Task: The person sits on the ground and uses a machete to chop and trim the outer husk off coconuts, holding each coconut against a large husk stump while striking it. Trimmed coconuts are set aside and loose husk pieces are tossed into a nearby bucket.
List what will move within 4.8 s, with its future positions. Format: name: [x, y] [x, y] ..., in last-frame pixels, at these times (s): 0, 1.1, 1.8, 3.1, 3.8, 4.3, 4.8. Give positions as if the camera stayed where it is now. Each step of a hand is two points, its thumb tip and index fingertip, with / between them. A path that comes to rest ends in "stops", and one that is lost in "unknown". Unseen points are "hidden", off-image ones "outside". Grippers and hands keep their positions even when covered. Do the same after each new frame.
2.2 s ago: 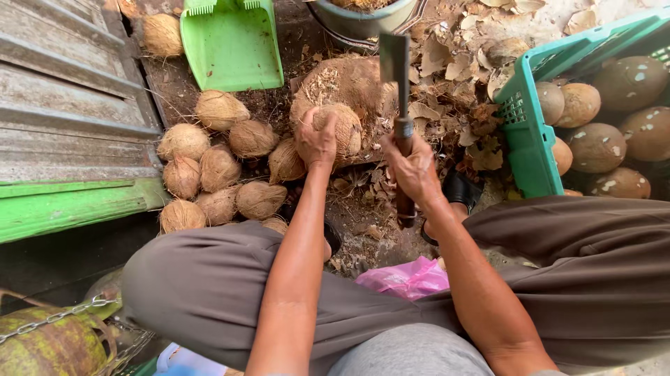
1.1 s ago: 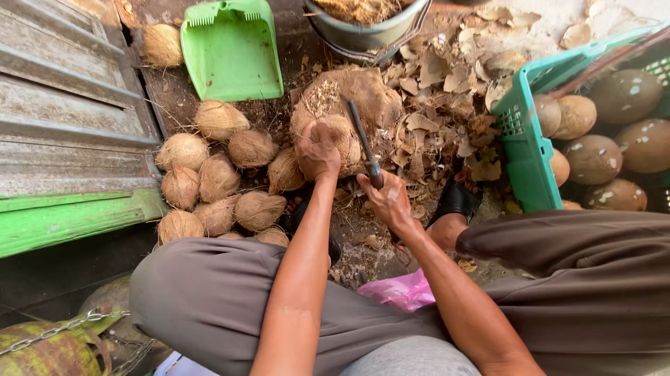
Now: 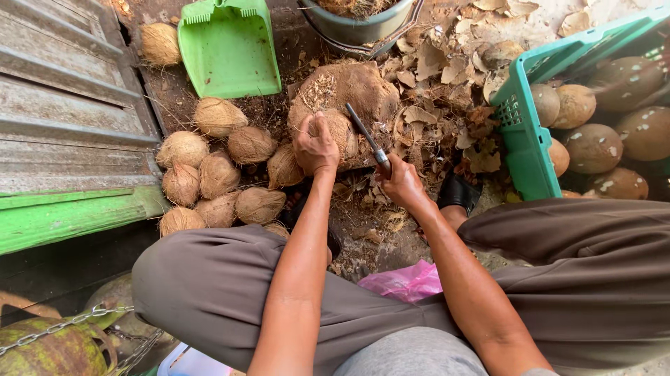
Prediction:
machete with wooden handle: [379, 155] [373, 151] [388, 147] [391, 139] [377, 156] [375, 158] [393, 147]
left hand: [318, 115]/[311, 118] [317, 117]/[316, 121] [324, 118]/[324, 117] [324, 114]/[315, 115] [322, 113]/[314, 115] [319, 115]/[316, 117] [334, 114]/[314, 112]
right hand: [382, 172]/[381, 167] [363, 161]/[370, 174] [372, 163]/[385, 179] [372, 159]/[380, 177] [366, 171]/[378, 182] [367, 165]/[373, 177] [382, 164]/[390, 164]

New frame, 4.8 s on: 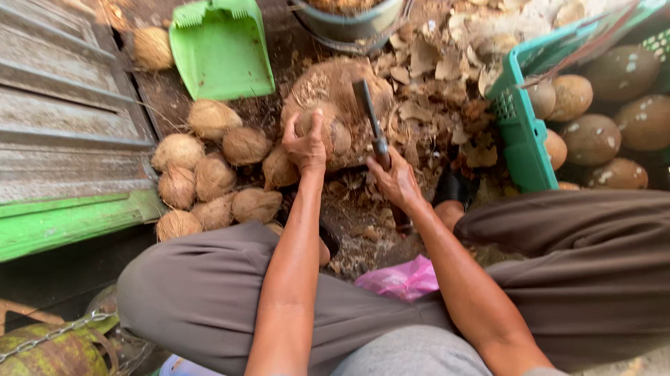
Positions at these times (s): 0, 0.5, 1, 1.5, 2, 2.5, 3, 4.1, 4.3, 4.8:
machete with wooden handle: [379, 142] [375, 143] [366, 152] [382, 130] [374, 156] [386, 141] [402, 124] [374, 156] [377, 156] [378, 163]
brown coconut: [322, 132] [324, 131] [323, 130] [326, 131] [326, 135] [327, 138] [327, 137] [329, 140] stops
left hand: [318, 110]/[300, 108] [310, 105]/[312, 109] [312, 108]/[313, 114] [312, 109]/[310, 115] [328, 118]/[312, 115] [317, 112]/[314, 116] [314, 112]/[317, 123] stops
right hand: [369, 159]/[377, 159] [363, 157]/[375, 170] [355, 163]/[366, 176] [362, 155]/[374, 171] [361, 175]/[375, 186] [371, 164]/[380, 177] [374, 159]/[381, 180] [368, 174]/[380, 184] [367, 174]/[381, 186] [370, 180]/[379, 189]

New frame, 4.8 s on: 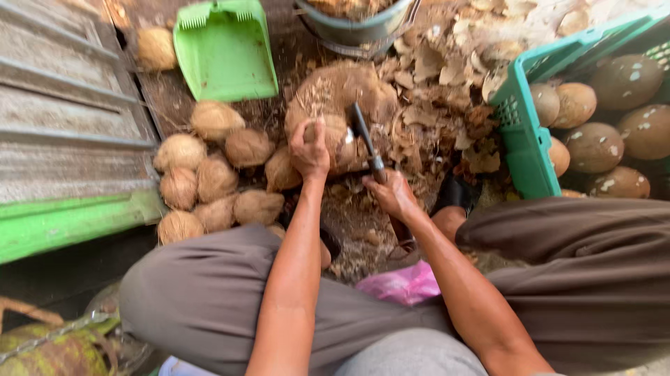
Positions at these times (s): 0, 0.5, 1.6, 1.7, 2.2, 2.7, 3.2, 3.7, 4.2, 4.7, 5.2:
machete with wooden handle: [375, 161] [375, 160] [375, 155] [378, 154] [370, 154] [377, 158] [386, 134] [401, 135] [366, 156] [376, 145] [367, 157]
left hand: [321, 118]/[314, 118] [323, 111]/[316, 114] [321, 116]/[309, 120] [327, 114]/[307, 116] [315, 119]/[301, 118] [320, 118]/[306, 117] [321, 108]/[319, 116] [318, 107]/[320, 117] [313, 106]/[318, 117] [314, 100]/[316, 110] [304, 111]/[304, 115]
right hand: [366, 178]/[376, 187] [365, 176]/[377, 188] [363, 179]/[375, 189] [367, 172]/[382, 185] [361, 166]/[376, 181] [370, 175]/[380, 187] [375, 158]/[388, 173] [372, 163]/[381, 183] [364, 165]/[373, 182] [366, 159]/[378, 175] [357, 174]/[367, 180]

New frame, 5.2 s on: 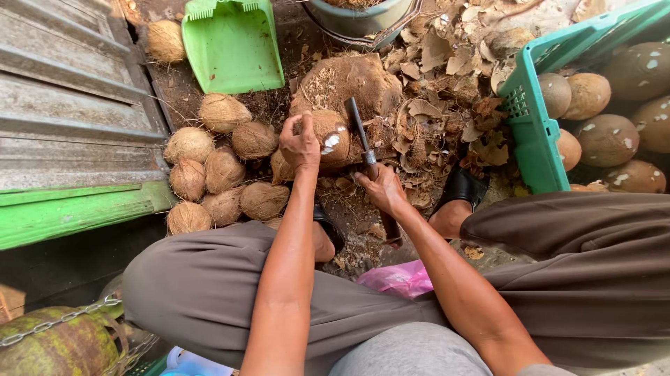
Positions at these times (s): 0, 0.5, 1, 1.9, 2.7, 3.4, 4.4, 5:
machete with wooden handle: [370, 158] [396, 118] [402, 124] [368, 150] [381, 139] [368, 152] [364, 147] [373, 158]
left hand: [306, 114]/[306, 117] [314, 102]/[308, 110] [314, 103]/[315, 117] [316, 103]/[315, 114] [299, 117]/[309, 122] [313, 110]/[315, 118] stops
right hand: [360, 175]/[370, 181] [375, 156]/[380, 158] [373, 153]/[381, 172] [367, 159]/[373, 173] [366, 160]/[376, 169] [365, 163]/[370, 174] [357, 162]/[371, 176] [362, 175]/[375, 186]

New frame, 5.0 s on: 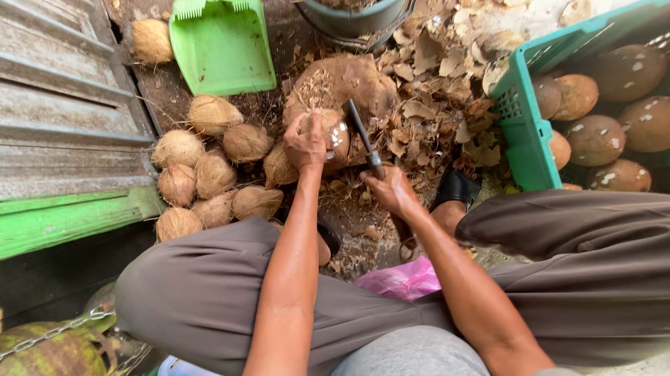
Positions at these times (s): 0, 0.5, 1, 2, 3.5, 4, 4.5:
machete with wooden handle: [373, 158] [375, 155] [371, 139] [381, 132] [373, 154] [366, 144] [361, 158]
brown coconut: [322, 137] [323, 137] [322, 134] [324, 136] [314, 134] [308, 137] [304, 136]
left hand: [314, 111]/[312, 118] [313, 113]/[314, 121] [318, 110]/[301, 110] [321, 115]/[310, 107] [313, 115]/[296, 107] [308, 123]/[287, 120] [316, 119]/[292, 120]
right hand: [362, 175]/[375, 187] [360, 171]/[373, 182] [367, 161]/[373, 172] [366, 154]/[377, 169] [362, 173]/[379, 182] [354, 166]/[366, 178] [363, 175]/[369, 182]

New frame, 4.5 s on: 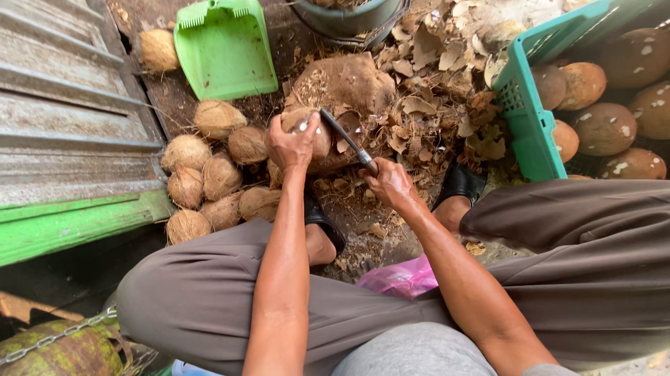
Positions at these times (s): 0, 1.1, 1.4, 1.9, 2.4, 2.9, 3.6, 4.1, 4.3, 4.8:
machete with wooden handle: [361, 155] [372, 141] [387, 121] [364, 145] [361, 131] [367, 125] [369, 141] [370, 148] [369, 152] [413, 121]
brown coconut: [305, 135] [321, 127] [325, 125] [320, 128] [321, 128] [319, 129] [323, 131] stops
left hand: [316, 117]/[292, 119] [308, 92]/[308, 95] [312, 93]/[315, 107] [310, 92]/[312, 111] [308, 99]/[309, 116] [326, 102]/[311, 114] [311, 106]/[310, 121] [315, 110]/[310, 121] [312, 110]/[307, 120] [334, 122]/[315, 112]
right hand: [364, 172]/[371, 179] [366, 158]/[375, 161] [373, 144]/[383, 154] [361, 152]/[374, 169] [354, 152]/[368, 167] [364, 149]/[378, 162] [362, 161]/[377, 174] [363, 161]/[374, 176] [364, 168]/[376, 180] [407, 141]/[402, 140]

